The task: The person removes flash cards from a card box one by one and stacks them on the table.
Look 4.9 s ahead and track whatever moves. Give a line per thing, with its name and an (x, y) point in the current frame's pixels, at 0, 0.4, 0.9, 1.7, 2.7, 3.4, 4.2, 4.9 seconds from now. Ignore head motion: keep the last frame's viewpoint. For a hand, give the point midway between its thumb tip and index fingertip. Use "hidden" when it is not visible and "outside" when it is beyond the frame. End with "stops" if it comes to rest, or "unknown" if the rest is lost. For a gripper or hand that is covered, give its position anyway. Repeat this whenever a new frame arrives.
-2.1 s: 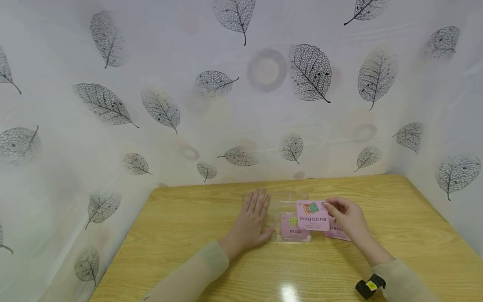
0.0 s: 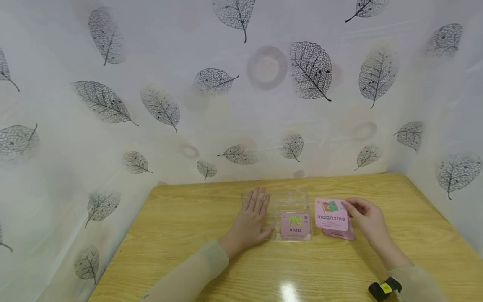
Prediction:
pink "magazine" flash card: (331, 215) (333, 216) (334, 217) (335, 220) (336, 221) (335, 225) stops

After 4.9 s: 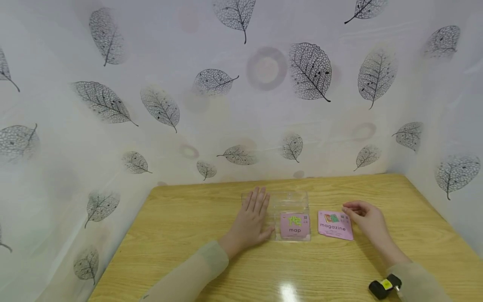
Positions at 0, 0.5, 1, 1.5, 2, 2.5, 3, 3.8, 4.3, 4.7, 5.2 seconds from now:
right hand: (345, 208) (343, 208) (341, 208) (336, 210) (333, 210) (330, 210) (328, 211) (322, 212) (319, 214) (317, 214) (314, 216)

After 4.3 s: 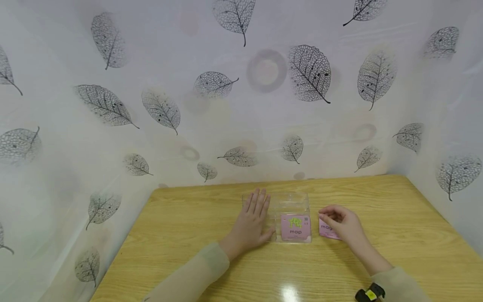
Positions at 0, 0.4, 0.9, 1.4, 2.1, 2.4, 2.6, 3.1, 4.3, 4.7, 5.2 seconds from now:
right hand: (320, 216) (318, 216) (315, 217) (313, 218) (308, 219) (307, 219) (307, 219) (307, 220) (308, 219) stops

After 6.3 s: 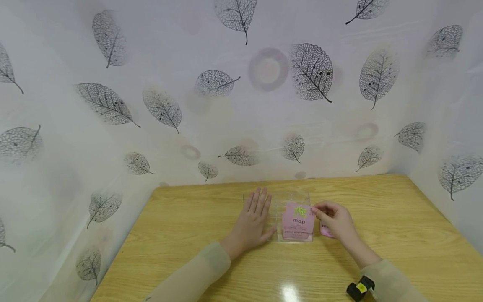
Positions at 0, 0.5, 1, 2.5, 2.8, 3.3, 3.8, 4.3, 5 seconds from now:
pink "map" flash card: (300, 218) (303, 217) (307, 217) (319, 214) (321, 214) (325, 215) (330, 215) (332, 216) (335, 218)
right hand: (313, 211) (316, 209) (320, 208) (332, 203) (335, 203) (340, 203) (344, 204) (346, 206) (347, 209)

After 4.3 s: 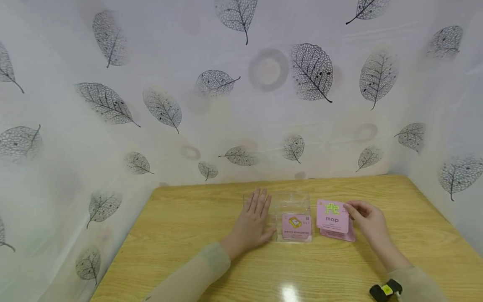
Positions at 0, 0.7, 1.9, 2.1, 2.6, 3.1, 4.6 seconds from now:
pink "map" flash card: (332, 216) (334, 218) (337, 220) (338, 221) (338, 221) (335, 228) (335, 228)

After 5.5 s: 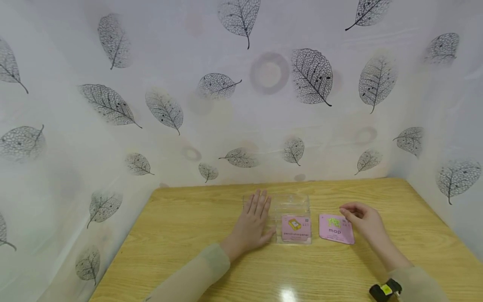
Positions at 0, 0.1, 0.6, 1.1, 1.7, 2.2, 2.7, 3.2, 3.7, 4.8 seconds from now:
right hand: (341, 210) (340, 210) (336, 210) (329, 210) (323, 214) (318, 216) (315, 220) (313, 221) (311, 222) (309, 224)

